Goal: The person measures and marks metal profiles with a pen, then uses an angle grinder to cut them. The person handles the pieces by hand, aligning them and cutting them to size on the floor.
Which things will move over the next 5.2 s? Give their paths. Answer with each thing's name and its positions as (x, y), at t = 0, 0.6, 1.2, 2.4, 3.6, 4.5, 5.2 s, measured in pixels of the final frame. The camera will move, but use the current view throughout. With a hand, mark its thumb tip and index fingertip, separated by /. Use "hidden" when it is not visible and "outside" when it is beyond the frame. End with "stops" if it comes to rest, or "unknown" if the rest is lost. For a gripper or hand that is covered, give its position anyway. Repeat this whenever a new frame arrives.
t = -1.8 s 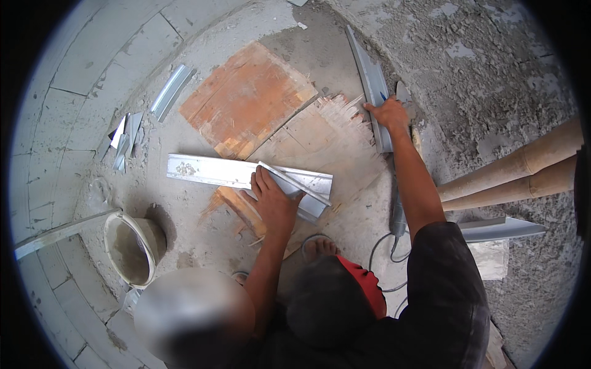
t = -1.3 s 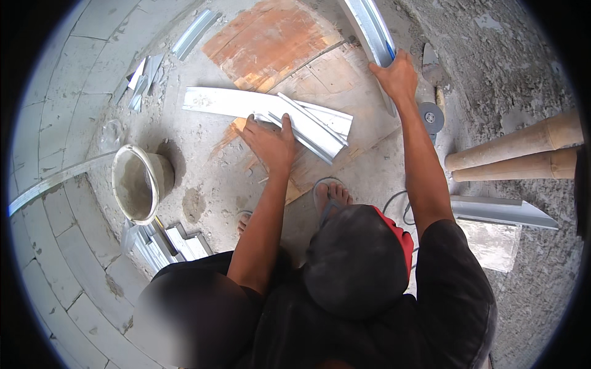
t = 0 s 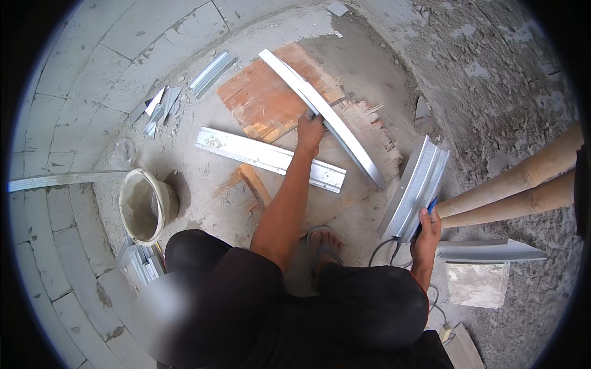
short metal channel piece: (416, 189) (315, 114) (238, 135) (238, 147) (233, 142) (234, 144) (258, 127)
metal profile with pointed end: (328, 113) (265, 117) (247, 161) (276, 167) (260, 153) (263, 155) (290, 145)
blue pen: (431, 207) (341, 126) (261, 125) (257, 131) (269, 156) (269, 158) (292, 201)
left hand: (323, 112)/(323, 111) (225, 138)/(277, 109) (172, 158)/(210, 117) (202, 136)/(214, 120) (205, 132)/(214, 120) (211, 134)/(214, 123) (218, 110)/(222, 112)
right hand: (421, 208)/(419, 193) (327, 127)/(319, 116) (254, 133)/(251, 121) (247, 141)/(247, 125) (260, 179)/(262, 133) (259, 177)/(266, 130) (284, 203)/(273, 183)

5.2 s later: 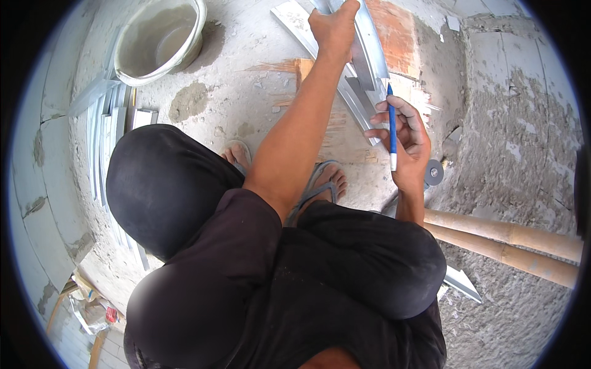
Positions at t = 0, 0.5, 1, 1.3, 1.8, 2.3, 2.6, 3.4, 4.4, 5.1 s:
short metal channel piece: (367, 44) (367, 43) (369, 43) (368, 43) (358, 33) (455, 113) (450, 154) (419, 113) (397, 123) (392, 123)
metal profile with pointed end: (361, 78) (358, 72) (359, 71) (358, 70) (384, 63) (425, 73) (419, 27) (445, 19) stops
long square-ended metal profile: (300, 32) (300, 32) (300, 32) (300, 32) (300, 32) (300, 32) (300, 32) (336, 63) (455, 68) (452, 18)
blue pen: (392, 127) (372, 125) (373, 120) (373, 119) (433, 94) (539, 167) (507, 184) (540, 176) (440, 167) (457, 166)
left hand: (353, 3)/(341, 6) (349, 4)/(329, 9) (353, 4)/(337, 3) (353, 4)/(337, 4) (352, 2)/(342, 2) outside outside (301, 32)/(294, 42) (419, 26)/outside (413, 29)/(391, 6)
right hand: (384, 123)/(385, 100) (359, 107)/(366, 95) (361, 105)/(367, 93) (362, 105)/(368, 94) (367, 75)/(369, 71) (446, 140)/(442, 137) (440, 178)/(437, 175) (415, 142)/(411, 141) (391, 142)/(392, 143) (385, 128)/(414, 125)

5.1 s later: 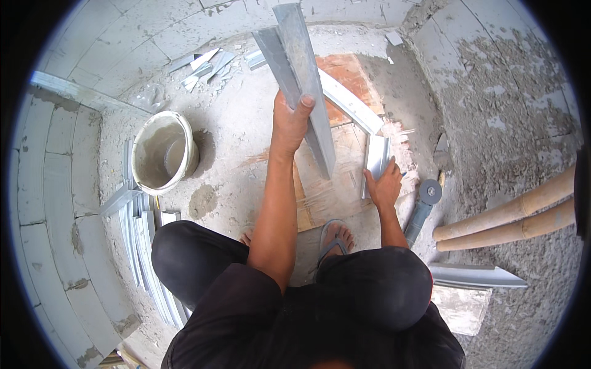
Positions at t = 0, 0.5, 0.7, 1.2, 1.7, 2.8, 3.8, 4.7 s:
short metal channel piece: (376, 164) (411, 125) (399, 102) (367, 84) (384, 82) (395, 88) (410, 93) (373, 171)
long square-ended metal profile: (305, 88) (361, 82) (378, 91) (341, 89) (359, 88) (366, 92) (384, 87) (333, 166)
left hand: (313, 98)/(308, 75) (386, 143)/(347, 79) (392, 155)/(361, 84) (370, 154)/(343, 78) (383, 164)/(348, 76) (384, 150)/(352, 96) (386, 139)/(362, 101) (348, 169)/(342, 160)
right hand: (372, 172)/(396, 157) (407, 141)/(407, 113) (387, 129)/(394, 88) (362, 112)/(373, 68) (379, 101)/(383, 65) (383, 107)/(404, 75) (397, 105)/(411, 78) (389, 169)/(386, 168)

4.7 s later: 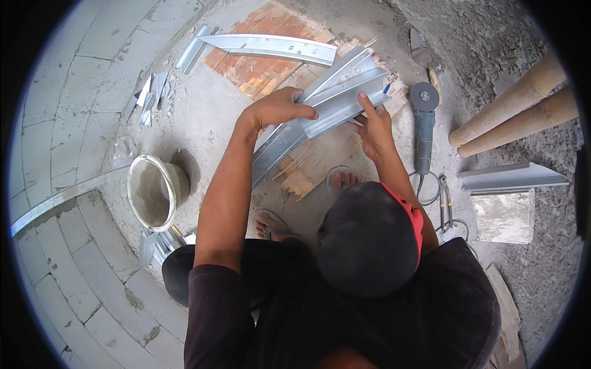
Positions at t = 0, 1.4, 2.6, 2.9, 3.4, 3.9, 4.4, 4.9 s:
short metal channel piece: (344, 103) (316, 143) stops
long square-ended metal profile: (300, 120) (268, 139) stops
left hand: (313, 116)/(308, 108) (282, 133)/(266, 128) (307, 141)/(278, 121) (306, 142)/(280, 122) (308, 141)/(281, 123) stops
right hand: (358, 94)/(360, 93) (350, 153)/(353, 145) stops

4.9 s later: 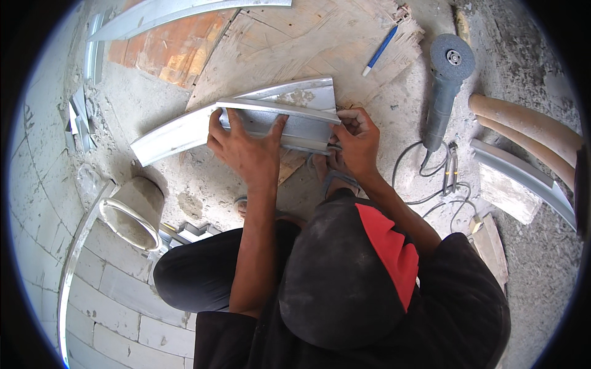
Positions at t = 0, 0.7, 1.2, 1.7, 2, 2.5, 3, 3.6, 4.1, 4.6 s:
short metal channel piece: (282, 125) (281, 122) (261, 119) (266, 122) (282, 122) (284, 120) (283, 120) (283, 122) (272, 121) outside
blue pen: (380, 49) (384, 55) (265, 101) (270, 97) (334, 111) (351, 114) (359, 123) (233, 74) (283, 85) outside
left hand: (280, 121)/(232, 106) (285, 121)/(236, 106) (278, 124)/(236, 106) (277, 124)/(236, 105) (283, 119)/(234, 106) (283, 118)/(233, 105) (284, 116)/(234, 104) (285, 118)/(236, 103) (280, 117)/(235, 104) (213, 121)/(180, 143)
right hand: (332, 123)/(336, 115) (396, 62)/(392, 49) (268, 105)/(261, 96) (276, 105)/(266, 97) (338, 117)/(328, 107) (358, 122)/(353, 112) (360, 126)/(357, 115) (236, 86)/(247, 73) (294, 115)/(291, 101) outside

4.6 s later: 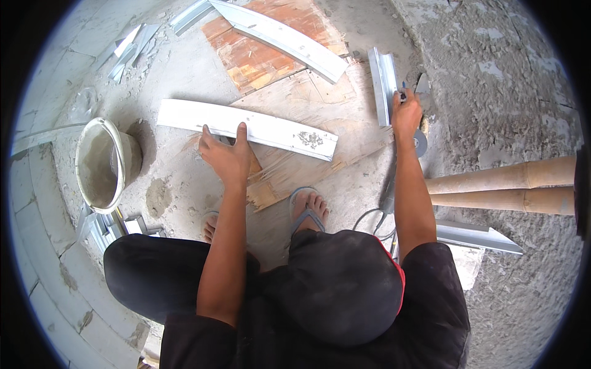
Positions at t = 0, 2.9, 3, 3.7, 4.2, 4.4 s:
long square-ended metal profile: (249, 127) (255, 106) (255, 106) (260, 108) (273, 116) (274, 118)
blue pen: (404, 89) (358, 101) stops
angle grinder: (395, 180) (395, 156) (395, 155) (424, 159) (377, 176) (377, 178)
left hand: (244, 126)/(201, 129) (390, 193)/(392, 202) (390, 192)/(392, 202) (317, 120)/(291, 116) (285, 132)/(235, 104) (277, 133)/(235, 107)
right hand: (395, 94)/(402, 90) (415, 162)/(392, 158) (414, 160)/(390, 156) (409, 162)/(408, 162) (370, 195)/(373, 180) (370, 196)/(372, 181)

